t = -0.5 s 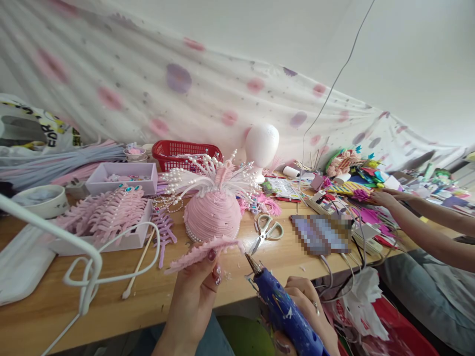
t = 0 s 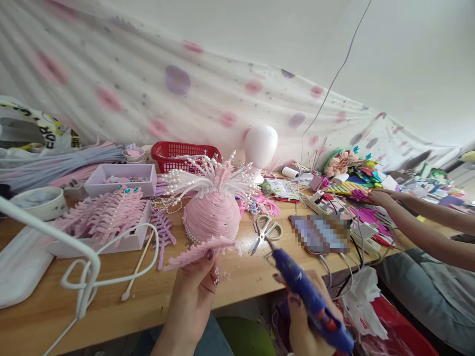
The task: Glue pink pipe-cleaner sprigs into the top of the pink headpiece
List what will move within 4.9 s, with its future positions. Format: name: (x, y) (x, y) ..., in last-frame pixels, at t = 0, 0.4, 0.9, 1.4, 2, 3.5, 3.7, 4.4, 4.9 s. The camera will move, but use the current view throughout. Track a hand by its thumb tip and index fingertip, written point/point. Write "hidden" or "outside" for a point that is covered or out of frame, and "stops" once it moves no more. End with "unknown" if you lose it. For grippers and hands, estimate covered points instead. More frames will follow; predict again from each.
blue hot glue gun: (308, 295) (297, 224) (291, 220) stops
pink pipe-cleaner sprig: (202, 251) (215, 249) (178, 203) (183, 185) (196, 171) (207, 166) stops
left hand: (216, 250)/(207, 244) (230, 252)/(222, 251) (193, 207)/(188, 212) (194, 194)/(187, 201) (197, 179)/(203, 176) (204, 177)/(211, 168) (204, 176)/(211, 167) (208, 178)/(210, 175) (207, 180)/(208, 178)
right hand: (289, 285)/(283, 278) (289, 220)/(289, 229) (266, 206)/(263, 207) (204, 170)/(198, 171) (209, 154)/(213, 162) (229, 159)/(231, 151) (229, 170)/(230, 166) (236, 171)/(236, 168) (235, 172)/(237, 166)

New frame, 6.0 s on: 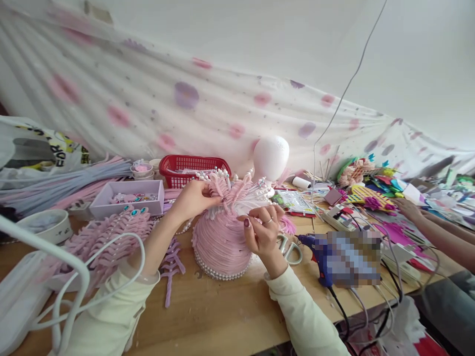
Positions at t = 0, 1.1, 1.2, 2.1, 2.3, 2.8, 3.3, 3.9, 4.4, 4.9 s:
left hand: (222, 198)/(221, 198) (225, 202)/(218, 199) (225, 202)/(219, 199) (223, 201)/(220, 198) (223, 200)/(221, 198) (223, 200)/(220, 198) (225, 200)/(223, 200) (221, 206)/(222, 200) stops
right hand: (248, 220)/(239, 224) (246, 231)/(235, 232) (240, 231)/(232, 234) (229, 231)/(224, 230) (228, 232)/(224, 230) (227, 234)/(223, 229) stops

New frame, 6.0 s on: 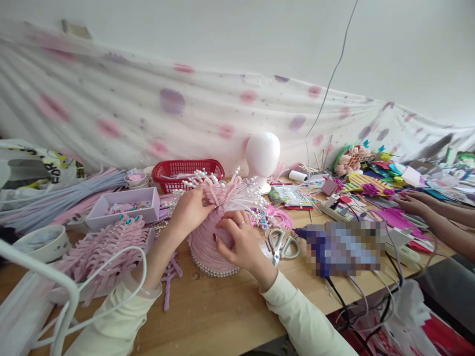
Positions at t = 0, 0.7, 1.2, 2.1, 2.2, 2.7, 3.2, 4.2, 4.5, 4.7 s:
left hand: (212, 205)/(212, 197) (196, 224)/(216, 213) (198, 222)/(208, 219) (214, 222)/(217, 209) (216, 222)/(218, 209) (217, 221)/(219, 208) (211, 214)/(211, 215) (205, 308)/(208, 306) (208, 337)/(208, 326) (204, 328)/(209, 324)
right hand: (219, 238)/(217, 230) (232, 232)/(227, 227) (233, 230)/(227, 227) (232, 231)/(226, 228) (231, 231)/(226, 228) (231, 232)/(226, 228) (232, 231)/(226, 228) (221, 323)/(219, 305) (218, 340)/(196, 340) (216, 331)/(205, 341)

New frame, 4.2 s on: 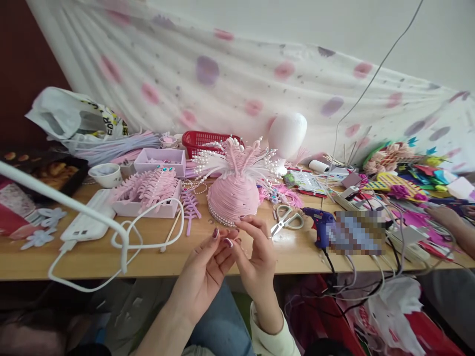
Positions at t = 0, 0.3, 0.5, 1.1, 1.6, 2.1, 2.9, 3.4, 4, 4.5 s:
left hand: (219, 235)/(223, 231) (222, 243)/(222, 240) (219, 241)/(222, 240) (198, 231)/(217, 227) (192, 224)/(223, 220) (195, 225)/(217, 224) (201, 234)/(205, 241) (210, 224)/(227, 231) (212, 230)/(233, 231) (215, 240)/(236, 233)
right hand: (231, 240)/(233, 225) (228, 250)/(214, 241) (227, 243)/(220, 244) (314, 217)/(307, 223) (238, 230)/(238, 222) (271, 218)/(273, 218) (250, 228)/(240, 226) (224, 239)/(225, 252) (243, 235)/(235, 249) (244, 232)/(236, 247)

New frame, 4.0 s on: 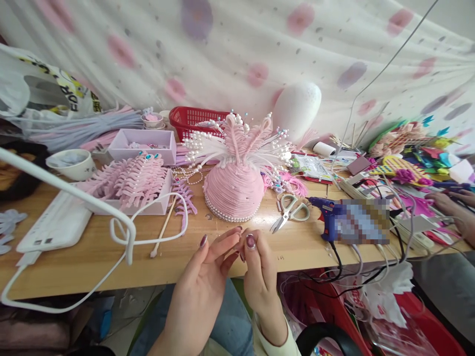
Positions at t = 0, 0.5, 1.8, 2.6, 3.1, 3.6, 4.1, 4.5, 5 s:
pink pipe-cleaner sprig: hidden hidden hidden hidden hidden (129, 177) (145, 173) (135, 177) (113, 176)
left hand: (210, 238)/(237, 236) (214, 255)/(240, 240) (200, 252)/(221, 236) (212, 252)/(206, 230) (181, 209)/(176, 199) (98, 170)/(101, 160) (150, 184)/(138, 160) (137, 179)/(130, 163) (111, 177)/(116, 166)
right hand: (249, 239)/(239, 255) (250, 236)/(240, 253) (228, 246)/(217, 246) (252, 226)/(254, 219) (258, 220)/(257, 204) (267, 217)/(255, 219) (254, 224)/(254, 208) (256, 224)/(251, 210) (267, 215)/(244, 204)

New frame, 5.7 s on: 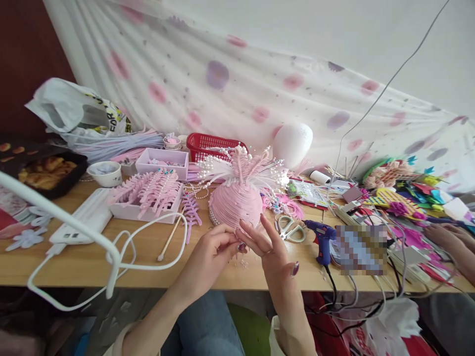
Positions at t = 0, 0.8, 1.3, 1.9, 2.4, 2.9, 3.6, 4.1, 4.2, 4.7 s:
pink pipe-cleaner sprig: (239, 241) (246, 227) (271, 227) (268, 235) (268, 235) (240, 211) (236, 205) (242, 216) (243, 209) (260, 201)
left hand: (244, 240)/(248, 252) (235, 227)/(230, 238) (222, 225)/(222, 225) (235, 215)/(237, 223) (235, 228)/(234, 220) (247, 212)/(242, 199) (250, 225)/(245, 212) (250, 228)/(250, 223) (252, 227)/(248, 224) (261, 214)/(259, 210)
right hand: (296, 262)/(254, 214) (254, 217)/(250, 224) (283, 217)/(273, 220) (256, 231)/(255, 226) (246, 233)/(248, 233) (248, 236)/(241, 240) (251, 234)/(243, 239) (254, 231)/(248, 244) (255, 233)/(247, 244) (267, 221)/(267, 214)

